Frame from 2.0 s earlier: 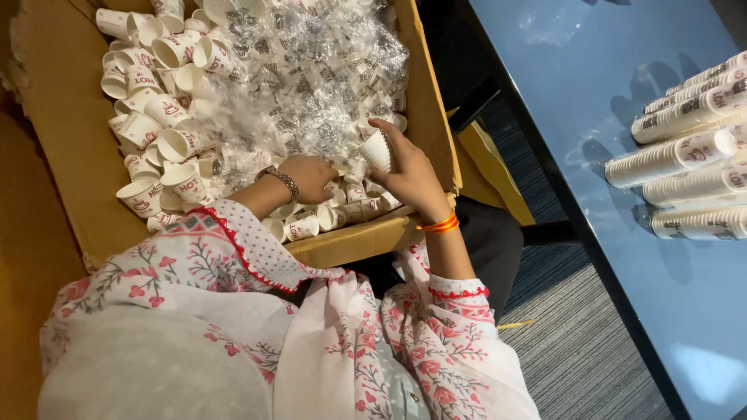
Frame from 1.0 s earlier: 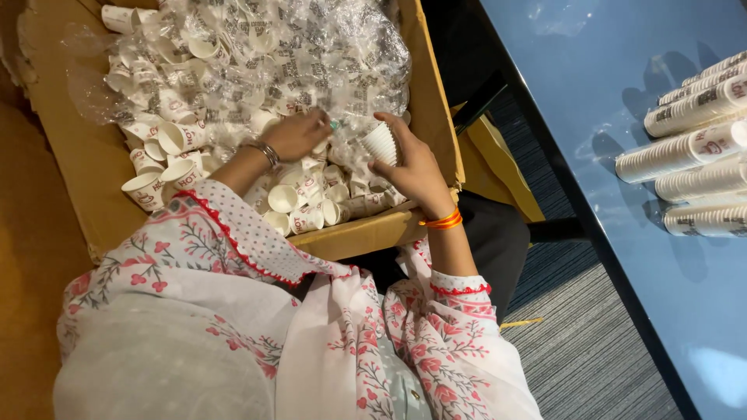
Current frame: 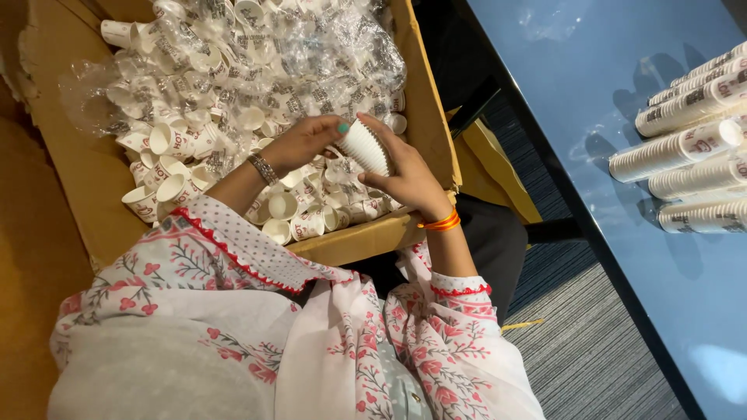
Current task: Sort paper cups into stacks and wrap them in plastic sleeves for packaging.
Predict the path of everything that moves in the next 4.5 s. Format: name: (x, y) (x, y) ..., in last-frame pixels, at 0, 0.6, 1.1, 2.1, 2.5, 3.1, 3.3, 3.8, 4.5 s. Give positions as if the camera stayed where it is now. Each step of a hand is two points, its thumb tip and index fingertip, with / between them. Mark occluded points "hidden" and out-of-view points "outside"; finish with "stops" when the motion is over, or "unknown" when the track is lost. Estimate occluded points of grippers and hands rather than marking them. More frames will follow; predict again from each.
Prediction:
tall stack of paper cups: (365, 148) (369, 140) (366, 143) (373, 131) (372, 133) (355, 147) (363, 148) (401, 153) (651, 229)
left hand: (346, 132)/(355, 139) (295, 148)/(292, 133) (341, 130)/(338, 136) (260, 159)/(255, 146) (263, 121)/(271, 120) (328, 145)/(344, 114) (336, 138)/(340, 114) (366, 153)/(375, 146) (346, 179)/(352, 169)
right hand: (360, 180)/(361, 115) (362, 171)/(371, 114) (362, 178)/(367, 114) (364, 165)/(378, 104) (364, 165)/(378, 109) (363, 181)/(364, 128) (394, 132)/(379, 120) (384, 178)/(394, 138) (617, 223)/(656, 226)

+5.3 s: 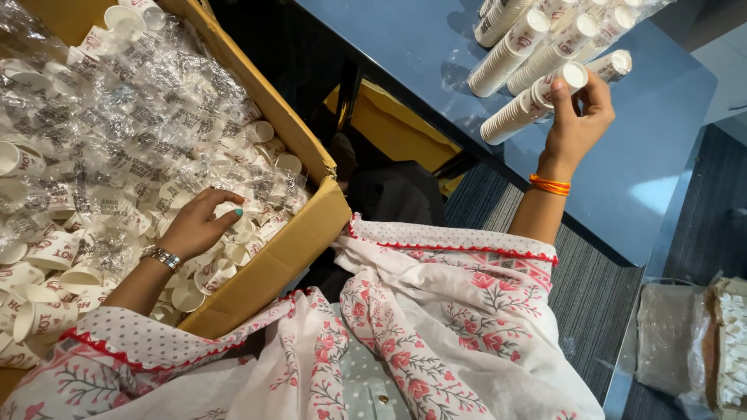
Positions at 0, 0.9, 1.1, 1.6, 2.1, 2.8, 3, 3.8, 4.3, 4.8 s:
tall stack of paper cups: (531, 105) (511, 95) stops
clear plastic sleeve: hidden hidden hidden (188, 150) (176, 148) (236, 164) (318, 146) (520, 250) (501, 222) (508, 47)
heap of clear plastic sleeves: (128, 128) (128, 128) (128, 128) (138, 139) stops
left hand: (239, 214)/(239, 202) (216, 206)/(212, 189) (217, 207)/(215, 192) (162, 184)/(152, 159) (130, 170)/(126, 147) (139, 157)/(141, 137) (240, 156)/(242, 129) (483, 186)/(480, 181) (486, 163)/(487, 163) (510, 79)/(507, 84)
right hand: (556, 79)/(571, 69) (262, 183)/(240, 178) (273, 182)/(243, 161) (264, 185)/(243, 165) (216, 148)/(212, 103) (308, 150)/(310, 145) (387, 149)/(392, 141) (508, 190)/(488, 171) (510, 167)/(505, 172) (562, 86)/(555, 102)

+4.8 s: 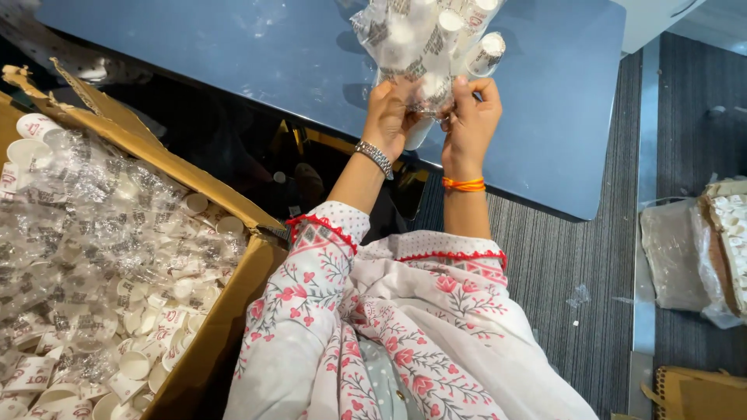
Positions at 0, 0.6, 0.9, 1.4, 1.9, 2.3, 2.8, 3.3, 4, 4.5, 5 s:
tall stack of paper cups: (426, 107) (426, 107) (426, 107) (428, 93) (446, 126) (464, 157) (461, 161) (444, 167) (439, 161) (440, 134) (353, 117)
clear plastic sleeve: (403, 49) (423, 85) (431, 87) (431, 95) (454, 127) (472, 160) (467, 164) (446, 169) (444, 161) (443, 134) (352, 118)
left hand: (416, 80)/(416, 85) (404, 82)/(401, 92) (403, 89)/(400, 97) (399, 105)/(396, 100) (400, 96)/(401, 107) (440, 110)/(438, 117) (435, 110)/(420, 111) (434, 115)/(441, 121) (433, 111)/(425, 124) (417, 104)/(414, 112) (305, 155)/(314, 146)
right hand: (465, 77)/(465, 94) (441, 89)/(447, 95) (440, 96)/(446, 104) (437, 118)/(438, 95) (434, 115)/(442, 107) (437, 112)/(444, 118) (450, 110)/(454, 117) (444, 109)/(452, 114) (441, 116)/(438, 120) (416, 139)/(433, 110) (416, 133)/(439, 120)

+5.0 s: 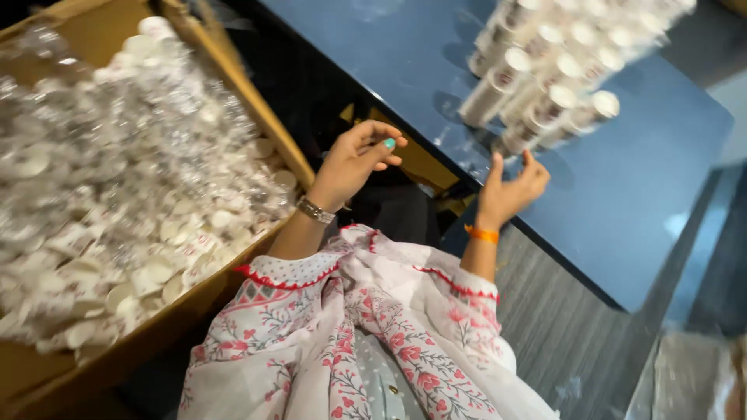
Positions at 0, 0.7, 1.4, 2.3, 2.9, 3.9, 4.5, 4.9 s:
short stack of paper cups: hidden hidden hidden hidden hidden (175, 201) (147, 194) (166, 202)
left hand: (390, 143)/(399, 137) outside (186, 258)/(166, 241) (230, 238)/(239, 229) (180, 267)/(179, 232) (184, 207)/(180, 179) (162, 198)/(148, 170) (170, 197)/(157, 174)
right hand: (486, 157)/(512, 152) (358, 321)/(324, 342) unknown

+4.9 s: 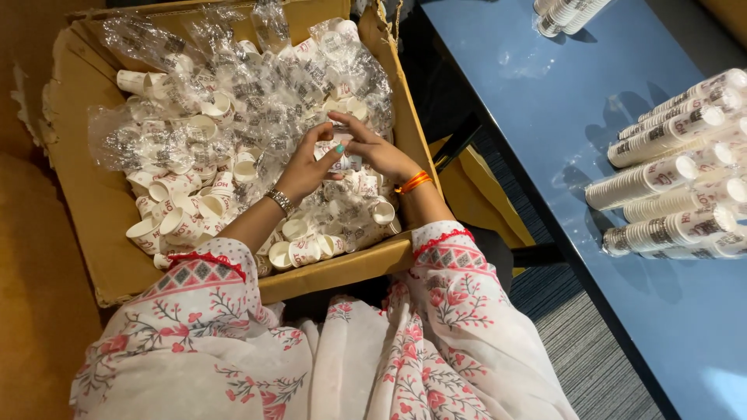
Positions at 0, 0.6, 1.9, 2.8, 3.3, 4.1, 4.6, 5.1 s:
short stack of paper cups: (335, 152) (360, 139) (348, 150) (366, 117) (363, 122) (360, 127) (353, 149) (354, 128)
white paper cup: hidden hidden hidden hidden hidden (326, 188) (336, 128) hidden
heap of clear plastic sleeves: (268, 103) (281, 109) (275, 87) (258, 98) (244, 113) stops
left hand: (341, 149)/(334, 125) (284, 145)/(278, 116) (318, 134)/(318, 128) (297, 131)/(300, 102) (335, 202)/(338, 184) (312, 205)/(320, 192) (322, 137)/(320, 138) (338, 163)/(337, 154)
right hand: (342, 144)/(329, 113) (363, 152)/(354, 129) (339, 167)/(339, 118) (356, 133)/(365, 122) (355, 139)/(363, 129) (354, 146)/(361, 137) (346, 170)/(346, 119) (347, 147)/(351, 120)

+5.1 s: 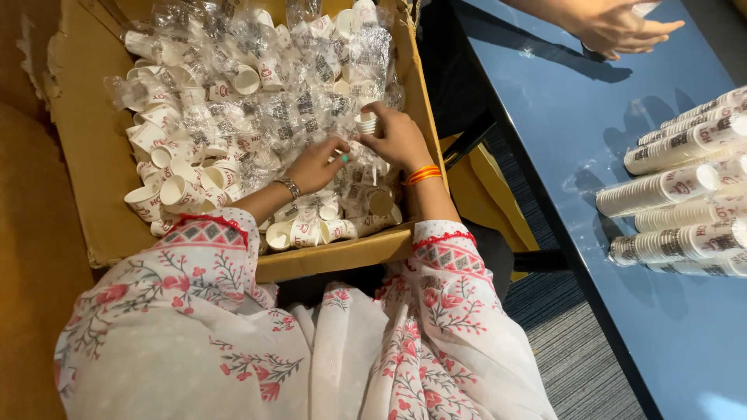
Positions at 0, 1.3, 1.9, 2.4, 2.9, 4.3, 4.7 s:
short stack of paper cups: (368, 123) (368, 125) (364, 115) (350, 137) (347, 136) (371, 109) (355, 115)
white paper cup: hidden hidden hidden hidden hidden (273, 26) (338, 92)
left hand: (348, 156)/(347, 147) (345, 179)/(346, 177) (346, 146)/(341, 132) (320, 118)/(321, 103) (271, 80)/(259, 88) (284, 81)/(269, 53) (324, 106)/(326, 101)
right hand: (359, 141)/(365, 114) (358, 139)/(366, 110) (359, 132)/(363, 100) (358, 153)/(341, 114) (347, 157)/(335, 115) (364, 133)/(366, 85) (355, 143)/(354, 75)

